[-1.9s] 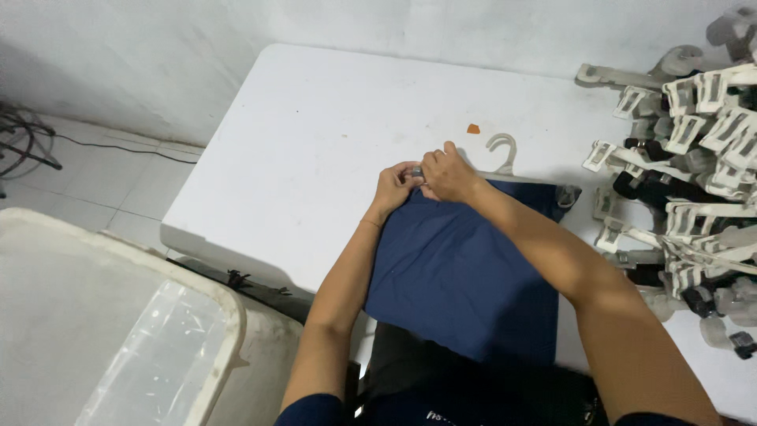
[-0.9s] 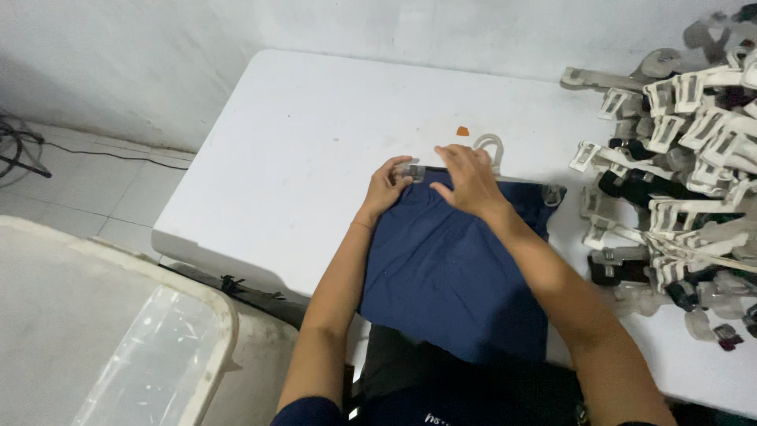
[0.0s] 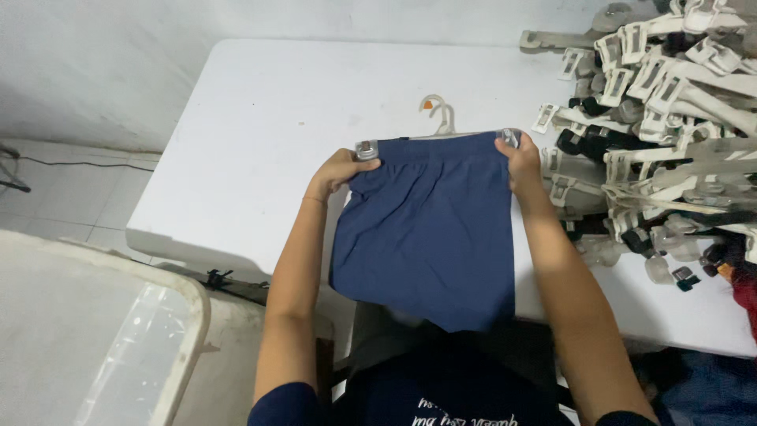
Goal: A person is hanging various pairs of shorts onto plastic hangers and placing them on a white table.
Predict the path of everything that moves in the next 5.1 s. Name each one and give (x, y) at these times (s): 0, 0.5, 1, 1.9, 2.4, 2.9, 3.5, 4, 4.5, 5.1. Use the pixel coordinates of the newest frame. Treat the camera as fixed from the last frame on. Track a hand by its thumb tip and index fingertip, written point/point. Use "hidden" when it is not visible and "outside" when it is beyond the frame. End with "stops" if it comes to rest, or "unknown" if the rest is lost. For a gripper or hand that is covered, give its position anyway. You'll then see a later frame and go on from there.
navy blue shorts: (428, 230) (431, 234) (435, 237) (452, 233) (433, 233) (429, 233) (363, 212) (242, 145) (227, 127) (231, 123)
translucent clip hanger: (442, 133) (443, 134) (443, 134) (443, 134) (443, 134) (443, 134) (375, 104) (242, 54) (252, 45) (279, 58)
left hand: (379, 166)/(369, 165) (351, 180)/(364, 202) (376, 225)/(347, 185) (463, 164)/(469, 160) (380, 187)/(350, 181) (363, 286)/(346, 271) (301, 238)/(276, 226) (262, 213)/(244, 191) (282, 191)/(260, 172) (268, 184)/(237, 177)
right hand: (496, 138)/(508, 128) (482, 180)/(514, 166) (507, 234)/(526, 218) (414, 317)/(398, 302) (401, 173)/(397, 156) (443, 142)/(453, 118) (407, 131)/(409, 117) (281, 76)/(278, 65) (285, 71)/(284, 58) (271, 142)/(282, 117)

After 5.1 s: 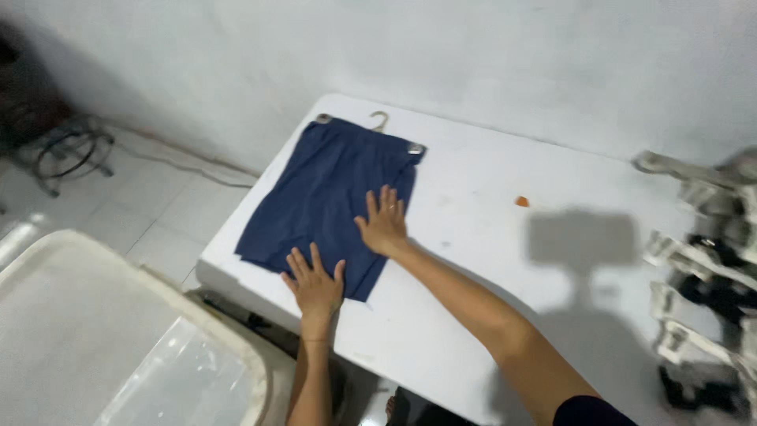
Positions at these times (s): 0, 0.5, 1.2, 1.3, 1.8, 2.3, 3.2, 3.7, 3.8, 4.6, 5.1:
navy blue shorts: hidden outside outside outside outside outside outside (544, 408) (535, 380) (525, 325) (532, 333)
left hand: (347, 262)/(316, 247) (488, 323)/(494, 279) outside outside outside outside outside (576, 356)/(540, 332) (540, 311)/(508, 296) (485, 237)/(475, 220) (506, 282)/(495, 261)
right hand: (358, 219)/(373, 195) (514, 320)/(518, 293) outside outside outside outside outside outside/(652, 419) (641, 423)/(653, 373) (613, 283)/(636, 268) (597, 300)/(625, 285)

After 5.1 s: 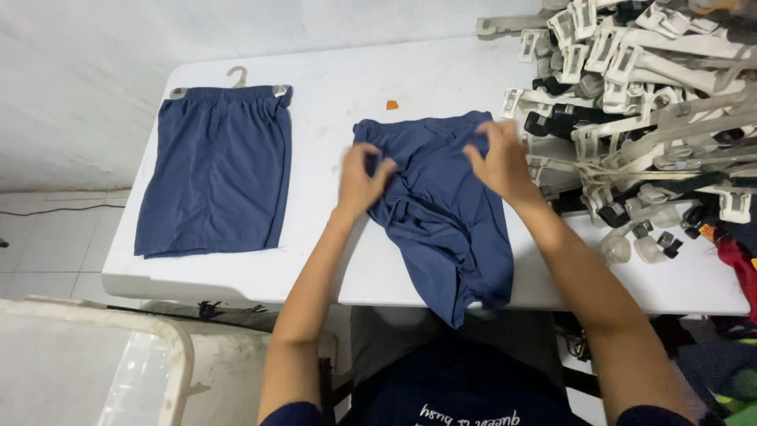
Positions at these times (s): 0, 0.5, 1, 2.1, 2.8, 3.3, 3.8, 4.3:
navy blue shorts: (440, 207) (437, 208) (442, 212) (425, 220) (431, 221) (432, 218) (432, 224) (429, 228)
left hand: (390, 166)/(374, 151) (367, 212)/(374, 198) (427, 224)/(383, 177) (355, 252)/(350, 242) (372, 261)/(356, 254) (363, 316)/(360, 293) (425, 198)/(405, 189) (359, 185)/(356, 188)
right hand: (468, 153)/(481, 130) (472, 226)/(472, 201) (466, 229)/(483, 193) (440, 192)/(440, 172) (485, 280)/(492, 258) (524, 322)/(522, 307) (417, 176)/(421, 167) (461, 151)/(460, 140)

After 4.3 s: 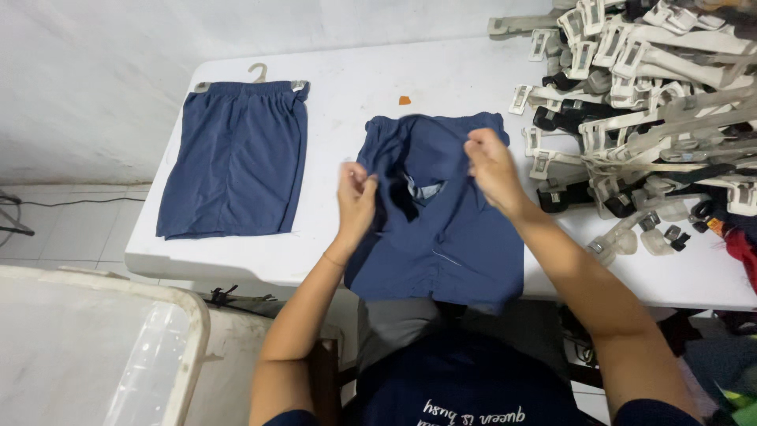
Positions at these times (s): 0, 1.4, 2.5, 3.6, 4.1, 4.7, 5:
left hand: (370, 175)/(367, 177) (378, 162)/(359, 165) (387, 158)/(376, 150) (367, 131)/(358, 122) (421, 182)/(412, 172) (505, 307)/(526, 292) (443, 178)/(436, 174)
right hand: (468, 144)/(468, 135) (417, 198)/(426, 170) (473, 142)/(478, 128) (366, 284)/(356, 281) (473, 125)/(485, 120) (459, 150)/(476, 127) (453, 172)/(470, 142)

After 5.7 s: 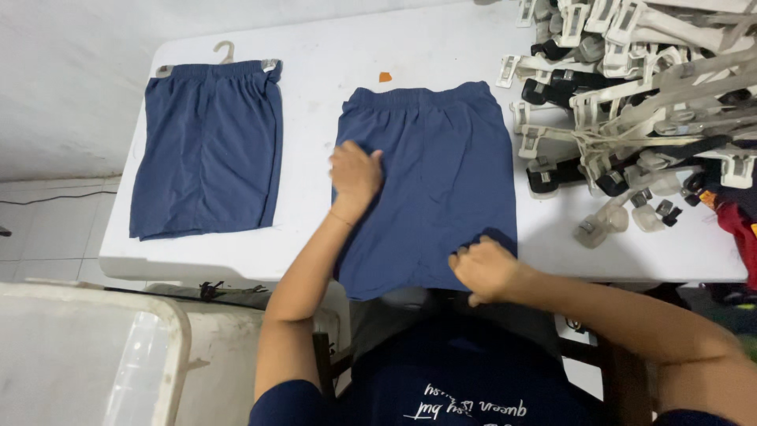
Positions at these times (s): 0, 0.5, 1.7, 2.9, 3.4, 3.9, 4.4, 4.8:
navy blue shorts: (427, 192) (423, 191) (422, 201) (418, 221) (421, 223) (421, 218) (423, 202) (423, 202)
left hand: (383, 155)/(354, 153) (352, 220)/(335, 212) (361, 108)/(339, 110) (360, 181)/(365, 170) (362, 187)/(364, 176) (358, 142)/(359, 140) (505, 110)/(511, 98) (666, 50)/(674, 39)
right hand: (469, 293)/(460, 262) (496, 272)/(495, 271) (474, 97)/(489, 94) (493, 164)/(483, 155) (493, 167)/(486, 153) (486, 133)/(493, 128) (573, 120)/(569, 109) outside

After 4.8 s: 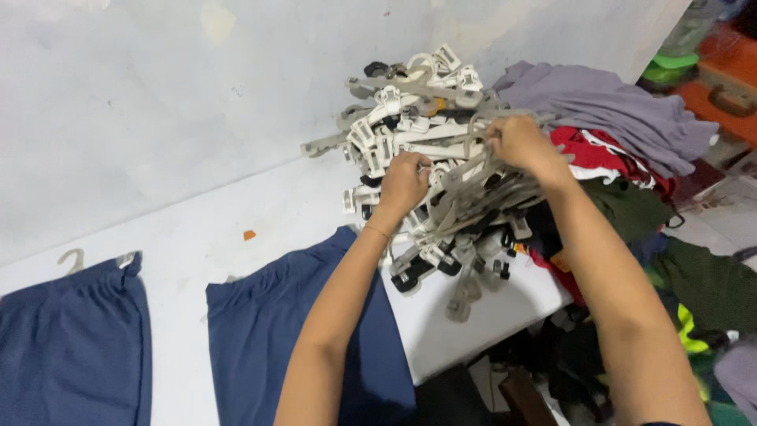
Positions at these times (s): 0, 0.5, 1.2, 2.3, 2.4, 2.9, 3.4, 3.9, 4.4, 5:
translucent clip hanger: (414, 89) (416, 92) (438, 111) (273, 275) (274, 276) (283, 272) stops
broken translucent hanger piece: (462, 292) (462, 292) (462, 292) (462, 292) (462, 292) (457, 295) (452, 298) (461, 292) (455, 297) (448, 302)
small translucent hanger clip: hidden hidden hidden hidden hidden hidden hidden (455, 295) (438, 294) (264, 294)
left hand: (427, 174)/(428, 167) (449, 174)/(445, 178) (358, 113)/(358, 110) (202, 303)/(195, 292) (205, 303)/(197, 294) (229, 304)/(196, 292) (448, 309)/(449, 286) (467, 304)/(465, 285) (430, 295)/(430, 276) (253, 290)/(247, 282)
right hand: (490, 146)/(488, 139) (458, 121)/(461, 95) (506, 142)/(513, 106) (330, 278)/(320, 263) (330, 278)/(321, 266) (447, 294)/(445, 289) (469, 295)/(459, 280) (464, 298)/(465, 278) (430, 312)/(442, 283) (267, 308)/(255, 283)

